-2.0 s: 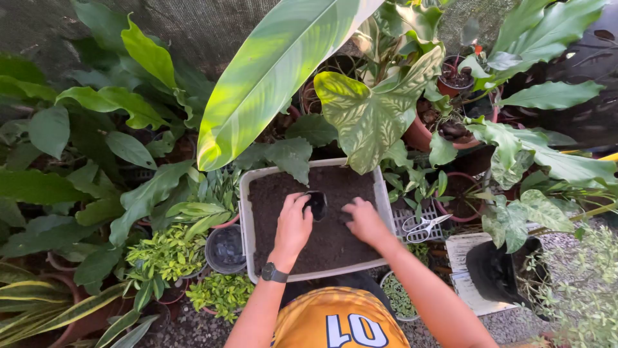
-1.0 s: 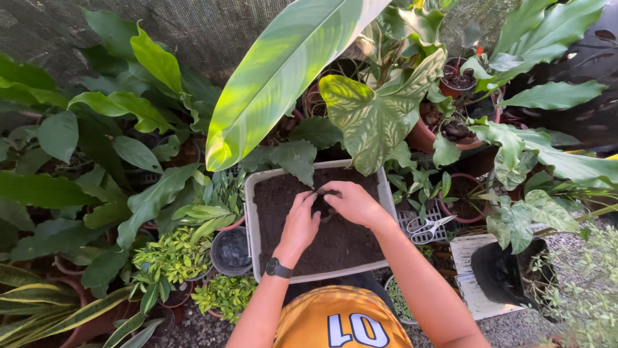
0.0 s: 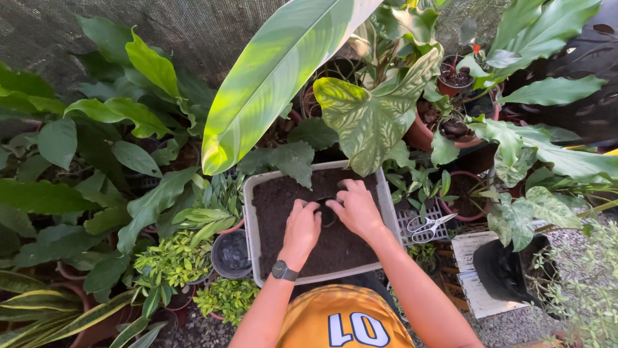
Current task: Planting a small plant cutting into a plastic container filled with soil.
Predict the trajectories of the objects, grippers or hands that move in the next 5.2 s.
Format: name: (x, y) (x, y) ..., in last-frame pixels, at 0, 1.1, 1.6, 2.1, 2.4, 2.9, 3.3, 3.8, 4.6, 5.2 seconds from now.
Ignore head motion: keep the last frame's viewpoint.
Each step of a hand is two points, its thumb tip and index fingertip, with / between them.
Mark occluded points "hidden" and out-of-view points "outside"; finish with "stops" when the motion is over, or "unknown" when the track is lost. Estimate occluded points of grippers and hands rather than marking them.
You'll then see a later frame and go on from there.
left hand: (318, 214)/(317, 206) (315, 211)/(313, 198) (316, 212)/(315, 198) (316, 216)/(315, 201) (315, 217)/(314, 202) (316, 211)/(306, 199) (312, 212)/(305, 219) (323, 208)/(306, 220) (315, 211)/(309, 219) (315, 214)/(314, 205)
right hand: (329, 205)/(336, 202) (336, 229)/(346, 200) (336, 252)/(330, 232) (329, 215)/(328, 202) (320, 214)/(319, 200) (330, 203)/(326, 196) (330, 213)/(341, 215) (330, 209)/(346, 209) (332, 210)/(340, 207) (333, 211)/(331, 201)

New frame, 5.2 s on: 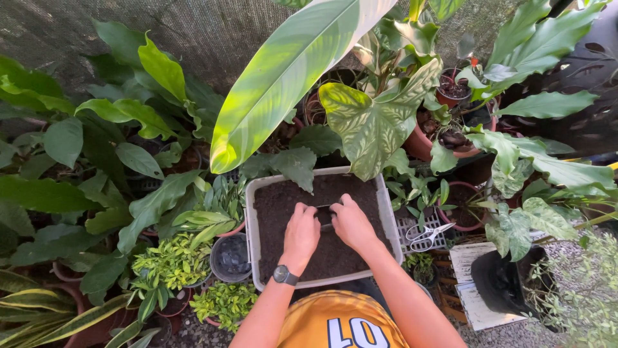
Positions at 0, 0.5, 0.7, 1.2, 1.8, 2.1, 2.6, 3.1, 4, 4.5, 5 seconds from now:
left hand: (316, 220)/(315, 212) (321, 219)/(319, 210) (316, 221)/(316, 215) (313, 219)/(317, 209) (317, 222)/(318, 209) (317, 223)/(317, 207) (315, 226)/(318, 207) (317, 220)/(318, 205) (318, 223)/(318, 206) (317, 225)/(318, 205) (322, 217)/(310, 225)
right hand: (333, 218)/(332, 208) (329, 218)/(329, 210) (328, 217)/(329, 210) (339, 213)/(337, 201) (325, 262)/(332, 236) (329, 257)/(321, 246) (324, 219)/(324, 206) (308, 278)/(301, 266) (348, 253)/(342, 244) (325, 224)/(320, 215) (335, 220)/(331, 213)

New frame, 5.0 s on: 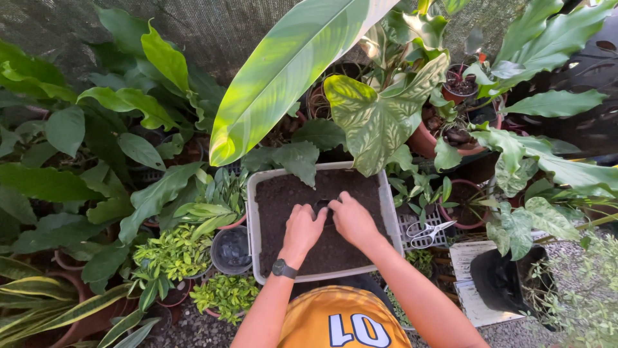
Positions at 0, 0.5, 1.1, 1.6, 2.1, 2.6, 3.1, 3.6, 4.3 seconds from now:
left hand: (324, 211)/(312, 219) (324, 210)/(312, 215) (312, 204)/(304, 217) (300, 202)/(292, 212) (310, 205)/(303, 213) (310, 209)/(301, 220) (316, 211)/(311, 209) (316, 215)/(314, 210) (311, 213)/(311, 205)
right hand: (337, 214)/(333, 207) (332, 215)/(331, 206) (328, 213)/(329, 208) (276, 276)/(266, 270) (314, 273)/(313, 272) (354, 257)/(353, 253) (360, 246)/(349, 232) (329, 212)/(329, 200) (325, 221)/(321, 213)

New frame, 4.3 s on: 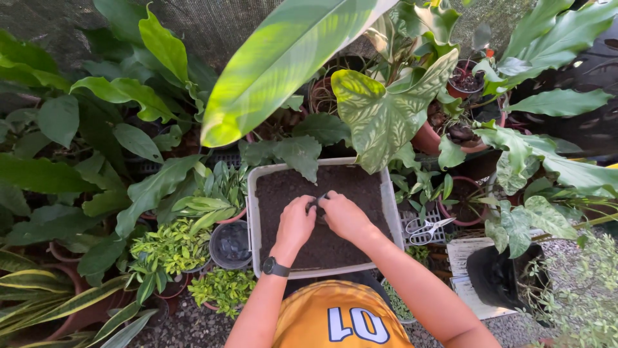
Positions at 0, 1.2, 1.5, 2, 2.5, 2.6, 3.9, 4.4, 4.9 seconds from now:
left hand: (313, 207)/(313, 200) (313, 201)/(300, 211) (316, 202)/(307, 213) (314, 199)/(302, 210) (316, 207)/(312, 203) (314, 208)/(318, 200) (315, 203)/(310, 201) (295, 210)/(294, 206) (315, 202)/(312, 199)
right hand: (327, 216)/(323, 208) (373, 204)/(364, 193) (333, 205)/(348, 206) (330, 200)/(344, 203) (330, 199)/(339, 202) (333, 194)/(342, 201) (335, 217)/(337, 206) (324, 210)/(317, 203) (344, 190)/(336, 179)

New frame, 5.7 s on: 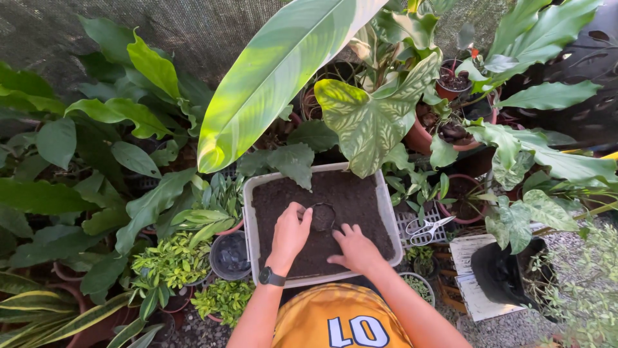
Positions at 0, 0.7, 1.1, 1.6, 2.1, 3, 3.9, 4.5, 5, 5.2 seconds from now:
left hand: (310, 209)/(303, 213) (324, 228)/(313, 235) (315, 224)/(311, 210) (318, 217)/(320, 208) (298, 206)/(293, 200) (306, 216)/(308, 207) (296, 213)/(294, 210) (312, 207)/(312, 195) (310, 211)/(317, 195) (317, 205)/(317, 195)
right hand: (330, 259)/(334, 232) (328, 220)/(326, 205) (327, 221)/(322, 211) (326, 212)/(331, 207) (355, 247)/(365, 217) (328, 228)/(325, 211) (345, 208)/(337, 198) (327, 221)/(321, 209) (328, 212)/(324, 202) (329, 214)/(322, 205)

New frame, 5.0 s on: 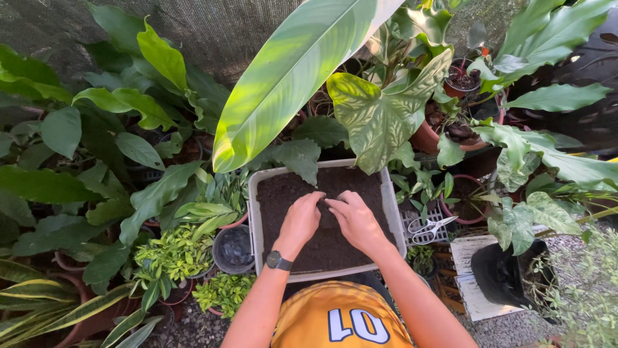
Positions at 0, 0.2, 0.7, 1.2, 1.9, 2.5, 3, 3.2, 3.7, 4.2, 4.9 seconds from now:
left hand: (315, 210)/(322, 194) (321, 203)/(322, 194) (313, 207)/(304, 211) (316, 208)/(309, 213) (315, 209)/(311, 213) (320, 208)/(311, 207) (315, 207)/(310, 210) (314, 205)/(305, 212) (314, 208)/(305, 217) (322, 220)/(317, 203) (307, 212)/(308, 205)
right hand: (333, 211)/(329, 201) (334, 213)/(327, 204) (345, 209)/(351, 208) (340, 208)/(348, 210) (339, 207)/(347, 212) (335, 211)/(341, 200) (336, 204)/(345, 206) (334, 201)/(345, 204) (343, 203)/(348, 205) (324, 242)/(335, 219) (340, 231)/(338, 220)

